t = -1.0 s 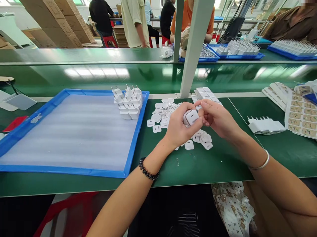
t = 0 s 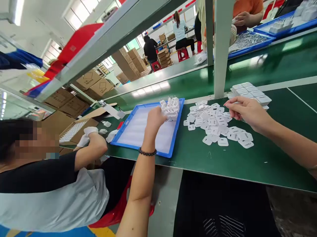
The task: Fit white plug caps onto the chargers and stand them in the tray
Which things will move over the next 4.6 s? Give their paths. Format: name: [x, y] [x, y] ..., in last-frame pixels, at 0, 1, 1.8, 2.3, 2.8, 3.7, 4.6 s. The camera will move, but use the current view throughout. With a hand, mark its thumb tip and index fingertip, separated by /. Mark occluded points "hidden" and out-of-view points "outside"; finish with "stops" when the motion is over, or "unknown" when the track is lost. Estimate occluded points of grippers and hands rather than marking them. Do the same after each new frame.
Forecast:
white USB charger: outside outside outside [276, 114] [223, 117] [209, 109] [198, 105]
white USB charger: outside outside hidden hidden [236, 114] [223, 105] [211, 101]
white USB charger: outside outside hidden hidden hidden [243, 117] [245, 120]
left hand: [167, 118]/[165, 112] [212, 111]/[217, 107] [215, 111]/[220, 108] [230, 121]/[242, 101] [221, 118]/[236, 108] [223, 114]/[217, 104] [216, 107]/[207, 102]
right hand: [224, 105]/[226, 106] [237, 101]/[246, 88] outside [227, 119]/[229, 98] [240, 123]/[223, 100] [246, 125]/[235, 116] [260, 128]/[237, 119]

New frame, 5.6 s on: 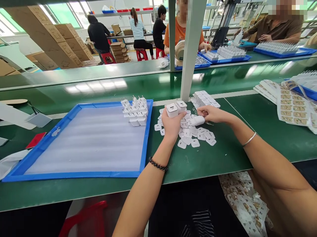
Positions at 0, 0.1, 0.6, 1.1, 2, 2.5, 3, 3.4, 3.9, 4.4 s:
white USB charger: [172, 110] [171, 110] [172, 110] [174, 111] [182, 113] [185, 114] [185, 115] [188, 116] [187, 116] [185, 114]
white USB charger: [181, 106] [181, 106] [181, 106] [183, 107] [192, 109] [197, 111] [197, 112] [199, 113] [197, 115] [196, 113]
white plug cap: hidden hidden hidden hidden [198, 106] [199, 110] [199, 111] [201, 113] [199, 114] [198, 112]
left hand: [187, 112]/[177, 107] [187, 112]/[177, 107] [188, 112]/[178, 107] [189, 113]/[178, 107] [197, 115]/[189, 107] [197, 117]/[193, 109] [195, 117]/[193, 110] [199, 118]/[195, 111] [202, 119]/[194, 112] [200, 121]/[192, 112]
right hand: [205, 121]/[205, 116] [205, 119]/[204, 117] [196, 127]/[192, 126] [188, 136]/[194, 132] [198, 104]/[204, 109] [198, 107]/[204, 113] [197, 109]/[204, 114] [195, 110]/[207, 116] [193, 112]/[206, 117] [197, 111]/[207, 115]

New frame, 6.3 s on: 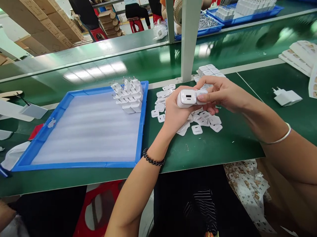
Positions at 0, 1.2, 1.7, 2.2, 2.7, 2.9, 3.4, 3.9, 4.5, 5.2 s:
white USB charger: [187, 98] [173, 94] [181, 98] stops
white USB charger: [201, 97] [186, 85] [193, 89] [190, 89] stops
white plug cap: [202, 95] [186, 83] hidden hidden hidden hidden hidden hidden hidden hidden
white plug cap: [197, 130] [196, 131] [193, 94] [188, 96] [188, 98] [189, 97] [188, 97] stops
left hand: [204, 104]/[195, 94] [192, 92]/[179, 85] [192, 98]/[189, 89] [185, 99]/[187, 90] [181, 98]/[185, 90] [181, 98]/[185, 90] [180, 98]/[184, 90] [182, 98]/[185, 90] stops
right hand: [193, 102]/[195, 94] [199, 136]/[204, 130] [194, 95]/[202, 102] [190, 96]/[201, 103] [190, 98]/[202, 106] [190, 96]/[205, 105] [190, 97]/[208, 108] [186, 96]/[200, 108] [187, 96]/[198, 106] [187, 97]/[207, 107]

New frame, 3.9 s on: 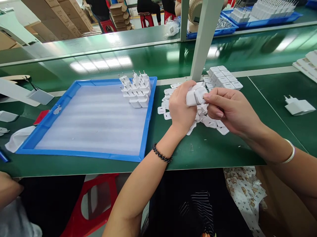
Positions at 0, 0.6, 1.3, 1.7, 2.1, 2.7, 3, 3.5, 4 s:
white USB charger: [201, 86] [200, 86] [201, 86] [202, 87] [202, 87] [202, 88] [203, 88] [206, 89] [207, 89]
left hand: [192, 96]/[197, 88] [193, 95]/[198, 88] [193, 94]/[199, 88] [194, 95]/[200, 88] [197, 94]/[201, 89] [195, 97]/[200, 90] [197, 97]/[200, 91] [200, 94]/[201, 90] [201, 95]/[204, 88]
right hand: [200, 94]/[214, 107] [201, 93]/[211, 105] [201, 95]/[220, 107] [201, 97]/[220, 107] [202, 97]/[222, 108] [203, 98]/[216, 107] [200, 99]/[214, 107] [196, 99]/[212, 111] [204, 96]/[210, 112]

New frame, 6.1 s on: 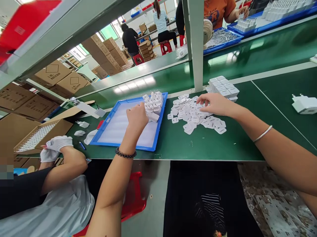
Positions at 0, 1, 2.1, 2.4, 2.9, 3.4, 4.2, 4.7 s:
white USB charger: hidden [186, 102] [187, 101] [189, 102] [192, 104] stops
white plug cap: hidden hidden [199, 95] [199, 92] [195, 101] [195, 102] [195, 105] [194, 105]
left hand: [144, 114]/[145, 108] [191, 103]/[187, 97] [194, 101]/[192, 94] [197, 102]/[192, 92] [198, 108]/[196, 96] [199, 109]/[195, 97] [201, 113]/[196, 101] [200, 111]/[195, 101]
right hand: [201, 110]/[198, 106] [199, 118]/[199, 113] [197, 93]/[194, 97] [194, 93]/[201, 89] [194, 101]/[193, 96] [192, 103]/[192, 98] stops

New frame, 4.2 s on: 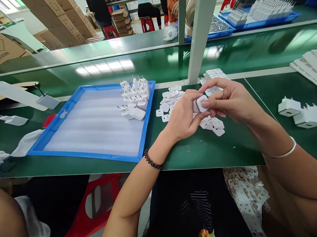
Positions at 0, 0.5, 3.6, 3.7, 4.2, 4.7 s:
white USB charger: hidden hidden [263, 46] [218, 62] [194, 89] [207, 85]
white USB charger: hidden hidden [244, 45] [209, 74] [185, 95] [192, 97]
left hand: [210, 115]/[203, 98] [210, 113]/[204, 98] [260, 45]/[261, 52] [215, 63]/[215, 65] [196, 100]/[192, 88] [200, 101]/[192, 90]

